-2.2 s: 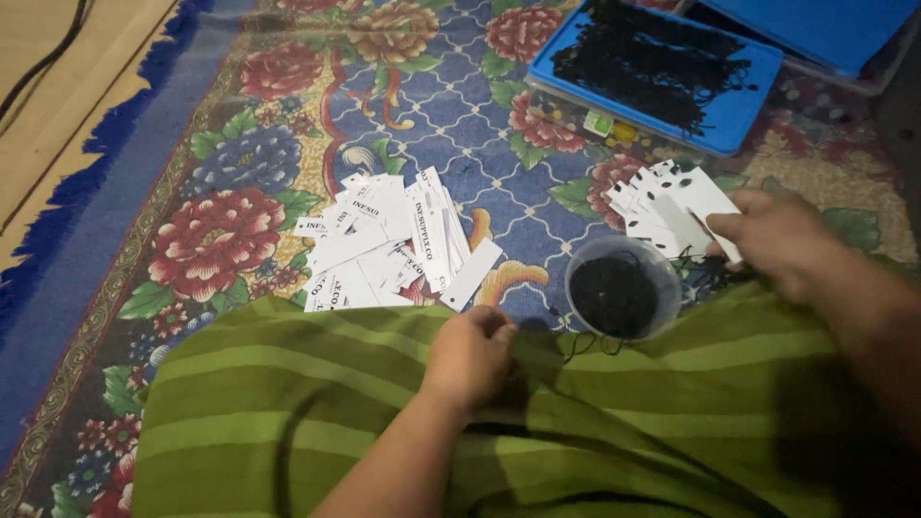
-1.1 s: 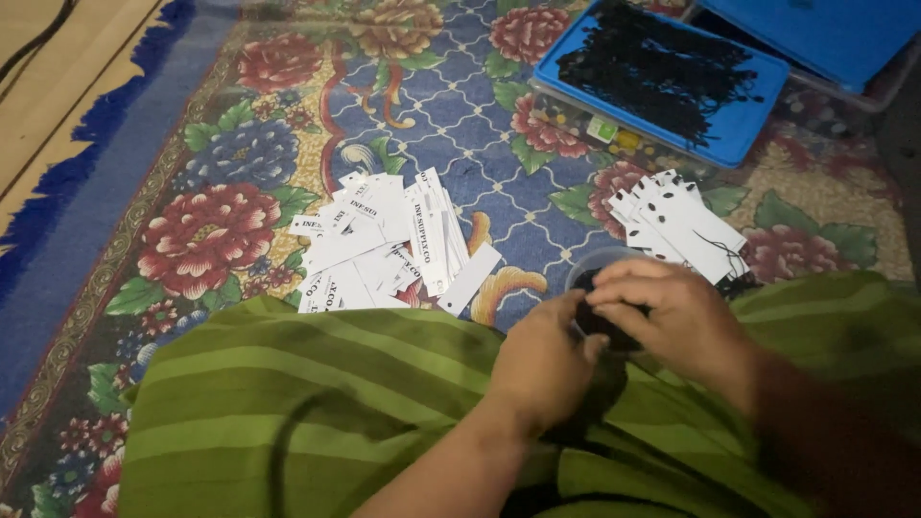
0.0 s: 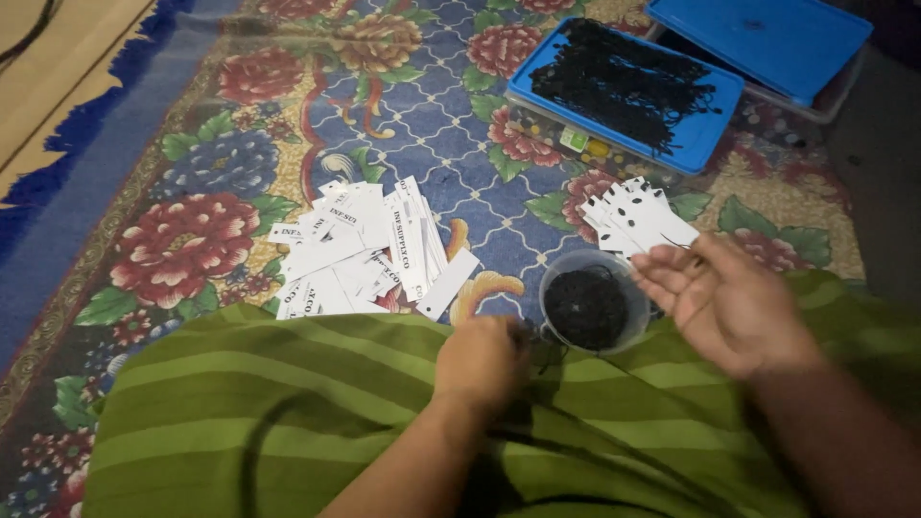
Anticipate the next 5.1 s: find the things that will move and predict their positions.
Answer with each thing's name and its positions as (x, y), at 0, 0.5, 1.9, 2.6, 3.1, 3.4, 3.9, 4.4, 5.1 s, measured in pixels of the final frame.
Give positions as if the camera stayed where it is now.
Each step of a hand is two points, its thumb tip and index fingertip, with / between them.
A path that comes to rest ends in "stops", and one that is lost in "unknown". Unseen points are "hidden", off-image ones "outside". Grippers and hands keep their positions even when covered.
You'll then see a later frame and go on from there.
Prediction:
white paper hang tag: (448, 283) (453, 278) (590, 304) (579, 291) (567, 309) (565, 316) (593, 313) (602, 292) (579, 341)
black tag string: (682, 259) (612, 299) (556, 330) (551, 333) (554, 335) (550, 337) (504, 306) (513, 295) (584, 376)
left hand: (520, 342)/(519, 350) (437, 307)/(410, 305) (556, 333)/(561, 335) (558, 340)/(567, 326) (552, 336)/(559, 333) (558, 338)/(553, 351) (385, 298)/(398, 299) (418, 314)/(431, 319) (523, 305)/(524, 353)
right hand: (694, 236)/(693, 247) (598, 309)/(611, 266) (562, 334)/(552, 327) (559, 338)/(560, 337) (558, 334)/(565, 335) (551, 340)/(543, 291) (578, 319)/(574, 319) (631, 282)/(620, 290) (561, 305)/(559, 324)

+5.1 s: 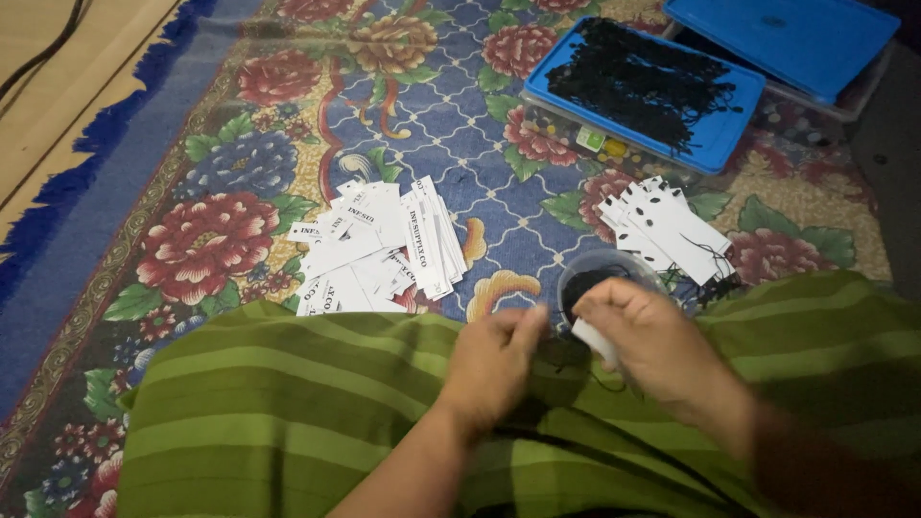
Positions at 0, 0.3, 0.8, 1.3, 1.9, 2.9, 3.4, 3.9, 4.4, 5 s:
white paper hang tag: (599, 342) (587, 338) (660, 240) (668, 232) (689, 224) stops
white paper hang tag: hidden hidden hidden hidden hidden (334, 250) (336, 263) (347, 253) (557, 313) (561, 335)
white paper hang tag: hidden hidden hidden hidden hidden hidden hidden (404, 294) (408, 275) (408, 275)
black tag string: (604, 377) (604, 363) hidden hidden (716, 260) stops
black tag string: hidden hidden hidden hidden hidden (619, 293) (624, 293) (619, 295) (576, 309) (571, 332)
left hand: (543, 306)/(544, 354) (545, 313)/(549, 331) (507, 281)/(513, 306) (419, 280)/(372, 273) (393, 276)/(375, 269) (298, 257)/(315, 259) (345, 248)/(327, 269) (381, 245)/(316, 235) (588, 323)/(587, 315) (569, 337)/(568, 343)
right hand: (581, 307)/(579, 326) (558, 328)/(553, 319) (692, 235)/(681, 239) (663, 234)/(665, 221) (590, 301)/(592, 300) (619, 280)/(612, 281) (615, 293)/(610, 294) (608, 293)/(600, 292) (590, 312)/(572, 307) (570, 362)/(534, 305)

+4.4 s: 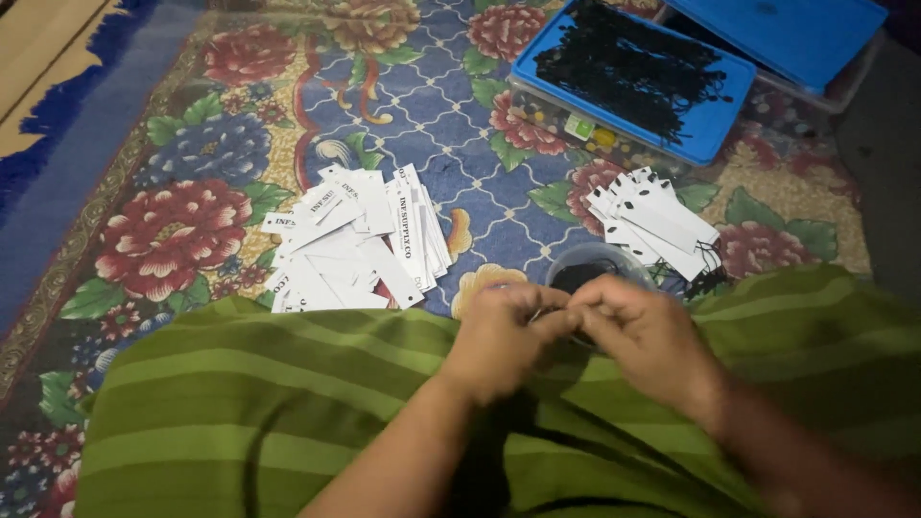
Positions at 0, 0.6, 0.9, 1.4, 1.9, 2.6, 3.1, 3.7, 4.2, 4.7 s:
white paper hang tag: (547, 311) (551, 333) (532, 325) (529, 316) (526, 308) (598, 299) (598, 364) (607, 227) (673, 224) (680, 219)
black tag string: (567, 307) (561, 331) (551, 320) (556, 324) (553, 321) (549, 272) (558, 316) (637, 262) (688, 228) (696, 234)
left hand: (579, 322)/(577, 313) (559, 335)/(558, 341) (538, 328)/(546, 329) (548, 327)/(563, 327) (538, 320)/(533, 279) (433, 308)/(442, 298) (560, 327)/(559, 340) (466, 272)/(473, 285) (365, 298)/(351, 283) (376, 294)/(369, 297)
right hand: (581, 310)/(562, 304) (561, 362)/(524, 303) (571, 318)/(554, 316) (572, 334)/(574, 349) (552, 337)/(537, 305) (642, 245)/(625, 249) (571, 314)/(562, 308) (652, 262)/(640, 257) (687, 232)/(700, 226) (578, 312)/(579, 306)

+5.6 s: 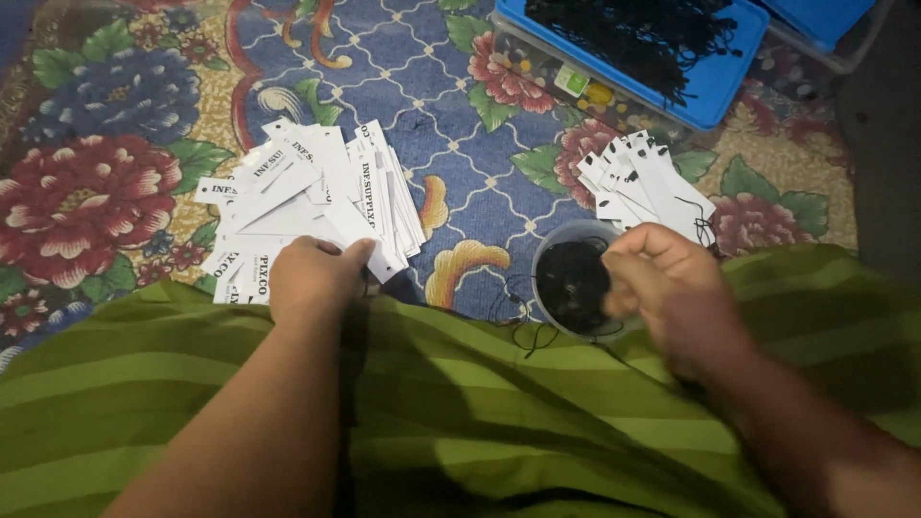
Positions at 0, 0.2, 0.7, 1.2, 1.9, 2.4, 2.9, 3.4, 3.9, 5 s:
white paper hang tag: (360, 240) (361, 247) (370, 235) (371, 218) (397, 213) (540, 281) (557, 300) (555, 282) (557, 331) (547, 392)
black tag string: (609, 262) (585, 276) (600, 278) (607, 276) (578, 287) (545, 307) (542, 310) (545, 293) (589, 298) (539, 326)
left hand: (364, 245)/(334, 259) (387, 265)/(346, 279) (408, 269)/(365, 273) (398, 251)/(360, 271) (377, 237)/(381, 234) (531, 304)/(531, 304) (531, 309)/(552, 331) (506, 302)/(517, 313) (555, 353)/(540, 353) (543, 316)/(552, 331)
right hand: (606, 261)/(599, 265) (598, 273)/(593, 275) (599, 269)/(593, 271) (615, 275)/(601, 283) (579, 281)/(570, 281) (556, 302)/(541, 299) (557, 316)/(547, 313) (570, 292)/(562, 300) (579, 300)/(568, 303) (543, 329)/(542, 324)

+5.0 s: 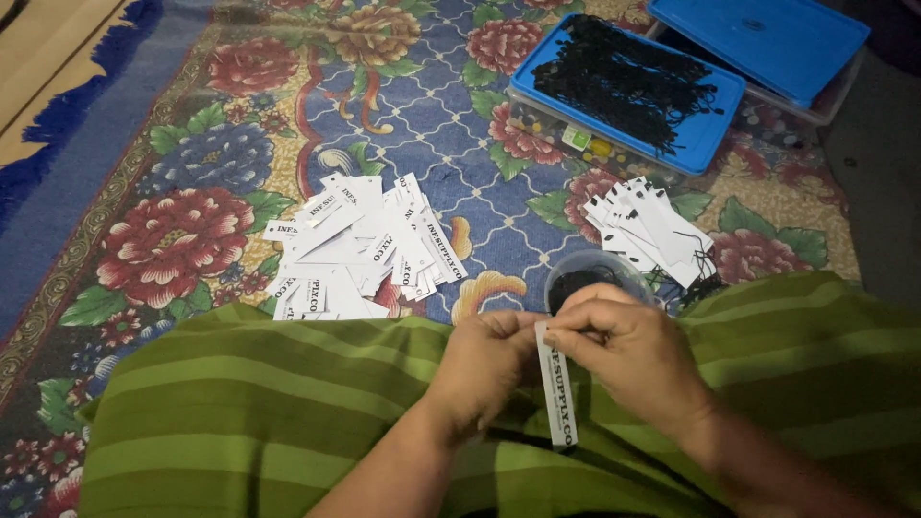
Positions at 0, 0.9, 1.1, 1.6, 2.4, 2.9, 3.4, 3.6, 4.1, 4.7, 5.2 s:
white paper hang tag: (555, 386) (581, 344) (572, 313) (608, 380) (642, 221) (668, 229) (676, 236) stops
white paper hang tag: hidden hidden hidden hidden hidden hidden hidden hidden (365, 253) (425, 284) (565, 304)
black tag string: (548, 329) (511, 292) (527, 288) (563, 313) (649, 263) (692, 238) stops
black tag string: hidden hidden hidden hidden hidden hidden hidden hidden (579, 308) (606, 280) (591, 290)
left hand: (552, 324)/(560, 336) (406, 291)/(416, 296) (415, 293)/(422, 301) (566, 332)/(563, 336) (384, 278)/(394, 279) (369, 296)/(358, 290) (378, 284)/(377, 286) (370, 279)/(371, 271) (363, 268)/(360, 272) (417, 271)/(429, 272) (592, 319)/(579, 318)
right hand: (552, 334)/(552, 331) (613, 290)/(599, 289) (626, 270)/(612, 275) (575, 301)/(562, 303) (656, 227)/(658, 240) (661, 231)/(683, 232) (576, 317)/(575, 289) (579, 308)/(584, 310) (575, 306)/(578, 306) (606, 281)/(605, 280) (597, 279)/(594, 270)

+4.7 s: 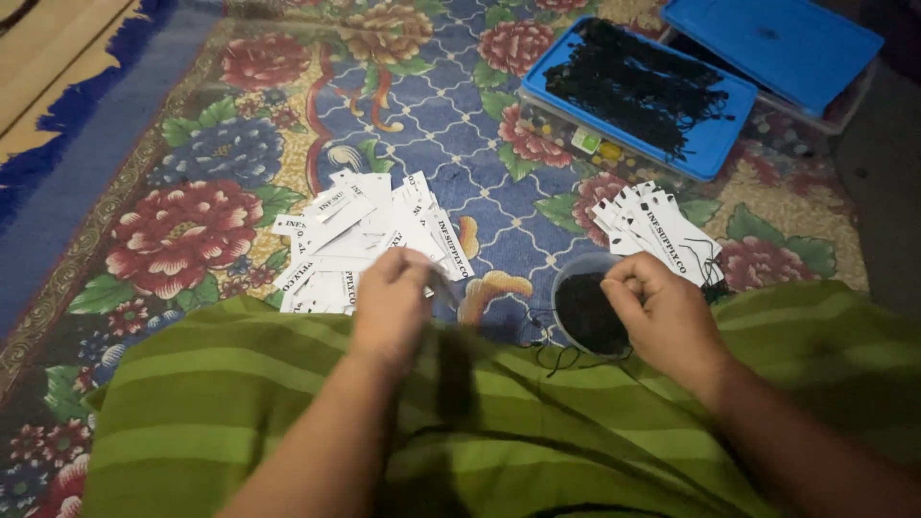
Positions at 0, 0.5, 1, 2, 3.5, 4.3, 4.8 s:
white paper hang tag: (432, 285) (571, 308) (562, 308) hidden (532, 321) (552, 389) (565, 379)
black tag string: (612, 285) (596, 295) (574, 315) hidden (555, 328) (564, 328) (548, 319)
left hand: (424, 272)/(436, 273) (597, 324)/(584, 322) (572, 319)/(563, 326) (454, 270)/(453, 272) (553, 340)/(551, 358) (557, 308)/(558, 373) (547, 323)/(553, 345)
right hand: (612, 286)/(611, 286) (603, 284)/(600, 275) (585, 323)/(564, 262) (616, 286)/(598, 285) (564, 352)/(538, 306) (570, 336)/(597, 357) (564, 326)/(554, 326)

